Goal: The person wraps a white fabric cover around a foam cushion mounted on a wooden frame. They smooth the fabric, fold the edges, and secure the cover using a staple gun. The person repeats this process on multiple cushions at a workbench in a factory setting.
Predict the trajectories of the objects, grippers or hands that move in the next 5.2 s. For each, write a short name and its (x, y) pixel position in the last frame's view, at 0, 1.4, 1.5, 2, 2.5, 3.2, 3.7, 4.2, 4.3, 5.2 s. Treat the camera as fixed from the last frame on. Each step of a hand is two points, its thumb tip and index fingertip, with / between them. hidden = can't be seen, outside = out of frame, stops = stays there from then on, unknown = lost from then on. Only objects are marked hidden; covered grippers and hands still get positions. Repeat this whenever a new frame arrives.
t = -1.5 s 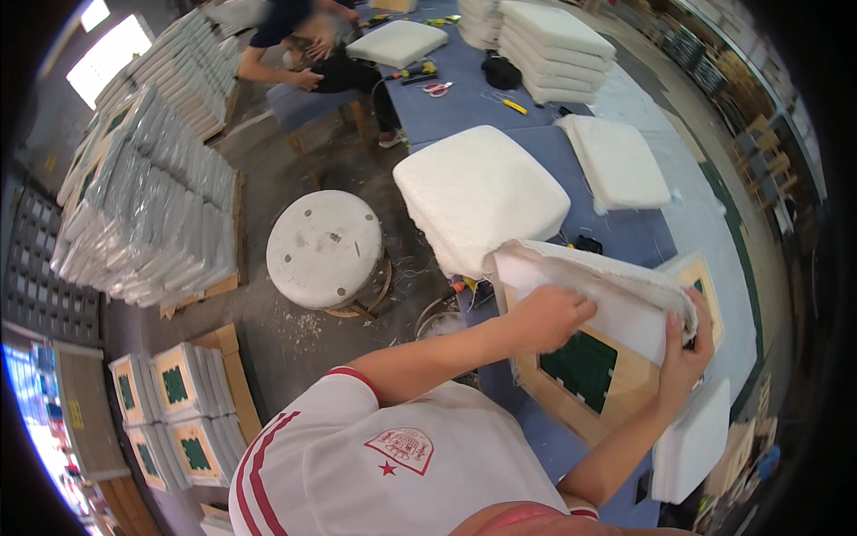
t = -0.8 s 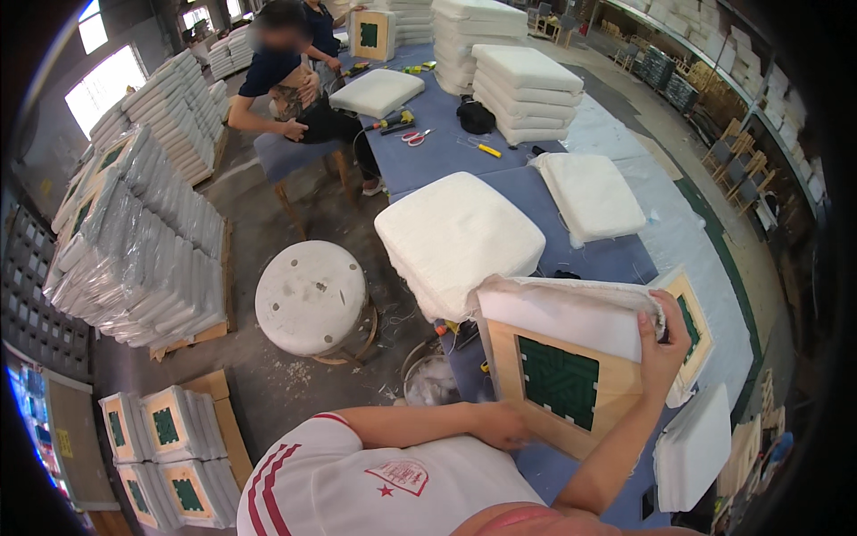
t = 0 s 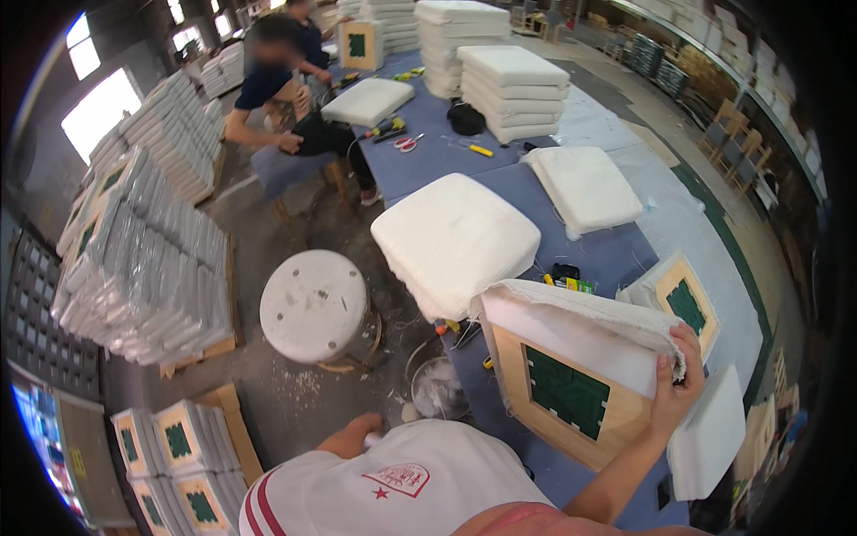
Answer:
white fabric-covered cushion on wooden frame: (578, 366) (580, 366) (579, 365) (579, 368) (575, 365) (565, 370) (552, 372) (523, 382) (526, 381) (515, 368)
left hand: (381, 431)/(382, 426) (404, 398)/(400, 395) (411, 393)/(411, 392) (452, 400)/(458, 388) (433, 388)/(438, 395) (456, 392)/(449, 376) (428, 388)/(421, 387) (404, 359)/(405, 360) (402, 342)/(406, 342) (550, 381)/(597, 327)
right hand: (659, 353)/(670, 338) (663, 352)/(673, 338) (663, 353)/(673, 339) (659, 351)/(669, 338) (649, 365)/(660, 355) (634, 381)/(655, 359) (618, 389)/(656, 340) (614, 389)/(641, 350) (612, 397)/(640, 358) (592, 397)/(588, 382)

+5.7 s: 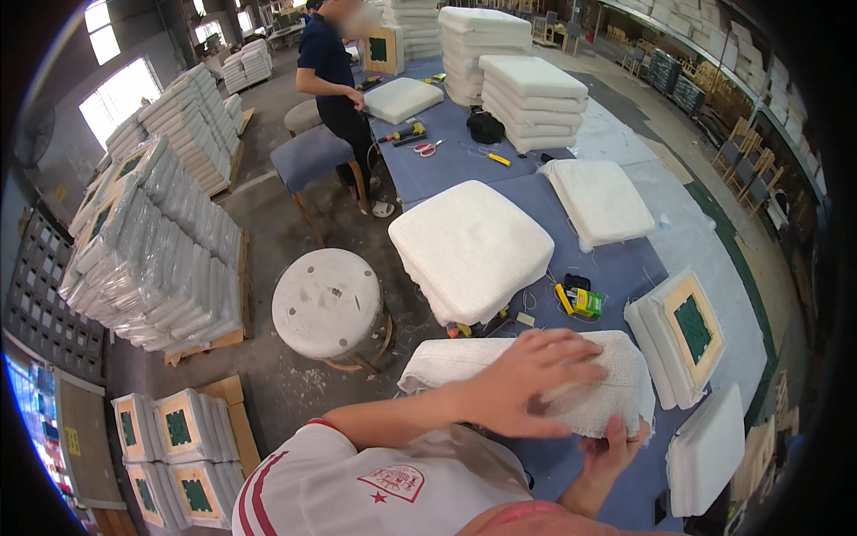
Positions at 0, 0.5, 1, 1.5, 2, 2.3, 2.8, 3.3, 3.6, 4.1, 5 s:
white fabric-covered cushion on wooden frame: (529, 386) (543, 424) (541, 427) (541, 426) (551, 369) (552, 362) (549, 362) (552, 371) (550, 367) (535, 348) (544, 364)
left hand: (566, 418)/(602, 355) (591, 414)/(623, 379) (586, 416)/(616, 411) (573, 421)/(606, 416) (563, 346)/(569, 309) (533, 337)/(536, 291) (531, 346)/(527, 305) (527, 387)/(530, 317) (532, 365)/(528, 307) (498, 287)/(500, 261) (498, 311)/(496, 263)
right hand: (617, 414)/(621, 400) (613, 450)/(609, 436) (605, 463)/(598, 448) (596, 457)/(594, 449) (581, 380)/(573, 374) (540, 349)/(521, 364) (527, 373)/(515, 384) (519, 395)/(517, 408) (518, 393)/(513, 393) (572, 527)/(584, 529) outside

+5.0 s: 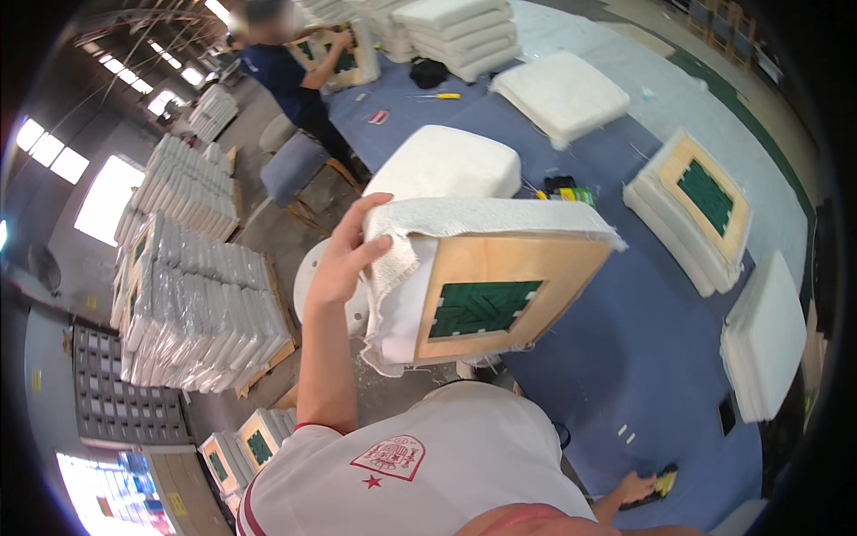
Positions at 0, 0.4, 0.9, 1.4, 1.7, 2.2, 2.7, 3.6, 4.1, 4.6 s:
white fabric-covered cushion on wooden frame: (475, 279) (471, 283) (493, 292) (499, 292) (489, 291) (506, 300) (497, 296) (465, 303) (544, 361) (593, 296)
yellow pneumatic staple gun: (656, 486) (664, 486) (632, 398) (523, 338) (513, 346) (517, 348) (525, 324) (632, 441) stops
left hand: (390, 240)/(388, 198) (396, 250)/(396, 214) (436, 244)/(440, 203) (460, 257)/(486, 203) (461, 264)/(487, 205) (468, 264)/(487, 205) (470, 261)/(477, 190) (478, 293)/(485, 220) (439, 330)/(446, 304) (551, 264)/(541, 205)
right hand: (637, 478)/(658, 476) (652, 479)/(660, 488) (622, 401)/(622, 398) (489, 356)/(512, 315) (490, 360)/(506, 328) (489, 367)/(510, 321) (505, 357)/(521, 331) (641, 358)/(676, 331) (635, 372)/(665, 331) (655, 363)/(660, 357)

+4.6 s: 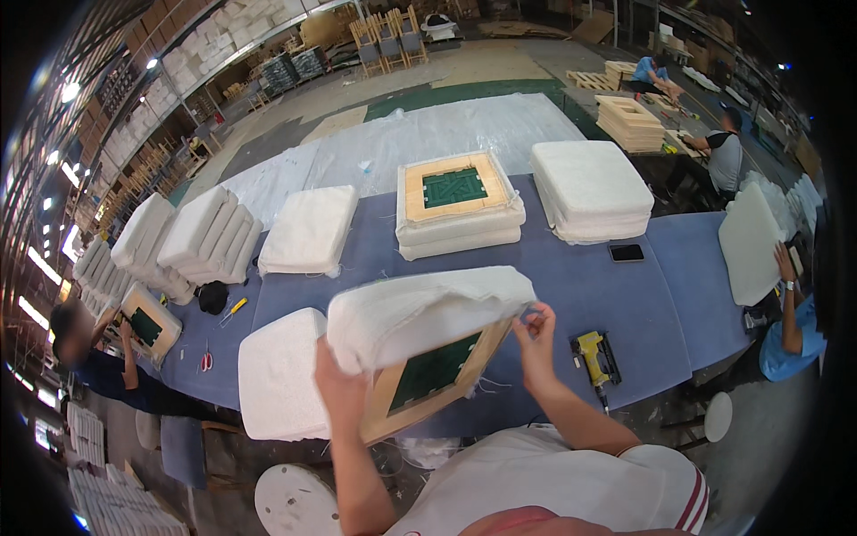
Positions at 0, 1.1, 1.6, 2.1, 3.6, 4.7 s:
white fabric-covered cushion on wooden frame: (426, 342) (478, 371) (441, 360) (386, 365) (375, 380) (390, 383)
yellow pneumatic staple gun: (595, 359) (595, 359) (595, 359) (595, 359) (595, 359) (555, 334)
left hand: (376, 357)/(335, 333) (465, 398)/(484, 348) (409, 365)/(397, 322) (309, 385)/(322, 372) (338, 398)/(309, 381) (340, 393)/(305, 376)
right hand: (518, 317)/(518, 309) (521, 367)/(493, 337) (452, 377)/(434, 344) (351, 400)/(348, 400) (457, 398)/(442, 387) (551, 343)/(552, 342)

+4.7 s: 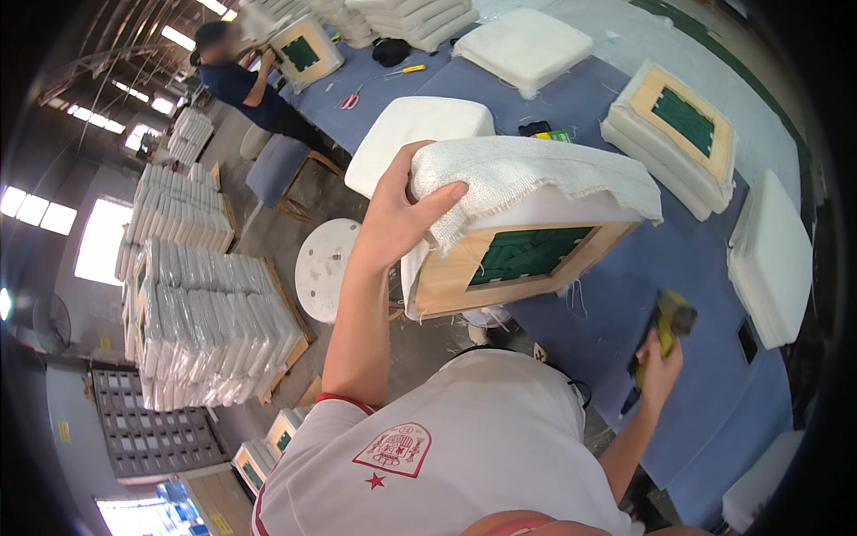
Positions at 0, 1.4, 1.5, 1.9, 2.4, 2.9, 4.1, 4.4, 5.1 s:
white fabric-covered cushion on wooden frame: (522, 221) (503, 203) (500, 202) (573, 191) (614, 239) (587, 209) (520, 242) (489, 240) (448, 210)
yellow pneumatic staple gun: (664, 332) (648, 334) (649, 340) (639, 373) stops
left hand: (468, 189)/(445, 149) (472, 193)/(446, 142) (470, 194)/(445, 142) (575, 186)/(548, 111) (509, 267)/(516, 243) (518, 220)/(496, 143) (489, 146)/(493, 144) (479, 175)/(483, 145) (516, 292)/(540, 271)
right hand: (654, 334)/(654, 334) (638, 347)/(652, 337) (639, 354)/(655, 343) (667, 244)/(703, 214) (708, 213)/(740, 187) (740, 284)/(737, 267) (596, 178)/(589, 161) (497, 204)/(516, 148) (494, 195)/(503, 127)

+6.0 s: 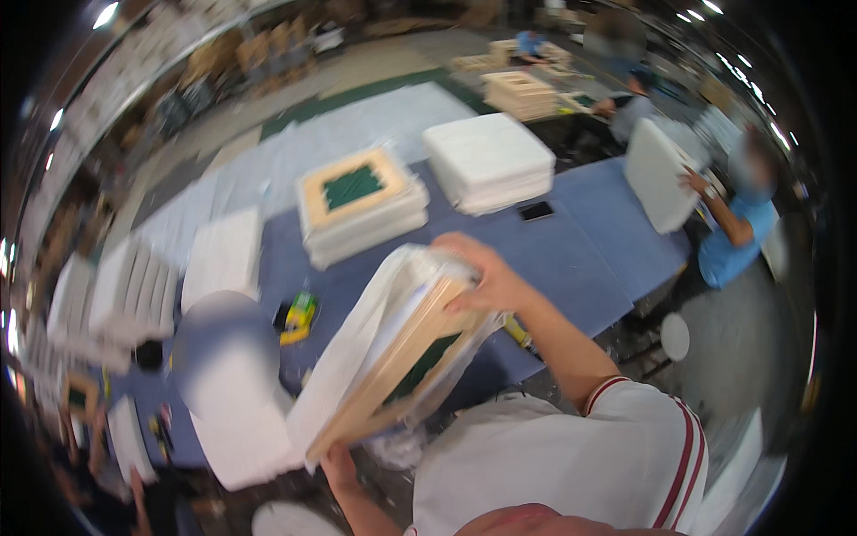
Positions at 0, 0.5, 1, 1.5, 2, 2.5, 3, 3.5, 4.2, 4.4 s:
white fabric-covered cushion on wooden frame: (399, 351) (472, 318) (490, 307) (469, 298) (404, 312) (377, 318) (329, 335) (399, 336) (412, 261) (393, 260)
left hand: (336, 443)/(325, 425) (365, 356)/(362, 332) (372, 324)/(362, 297) (384, 310)/(356, 267) (377, 307)/(359, 288) (376, 303)/(363, 301) (384, 304)/(381, 298) (362, 422)/(361, 411) (371, 310)/(335, 304) (358, 303)/(330, 295)
right hand: (445, 317)/(430, 254) (430, 349)/(421, 269) (439, 355)/(439, 277) (421, 290)/(423, 257) (395, 262)/(393, 250) (400, 273)/(401, 262) (370, 314)/(363, 309) (442, 279)/(431, 198) (482, 204)/(480, 181) (434, 212)/(420, 196)

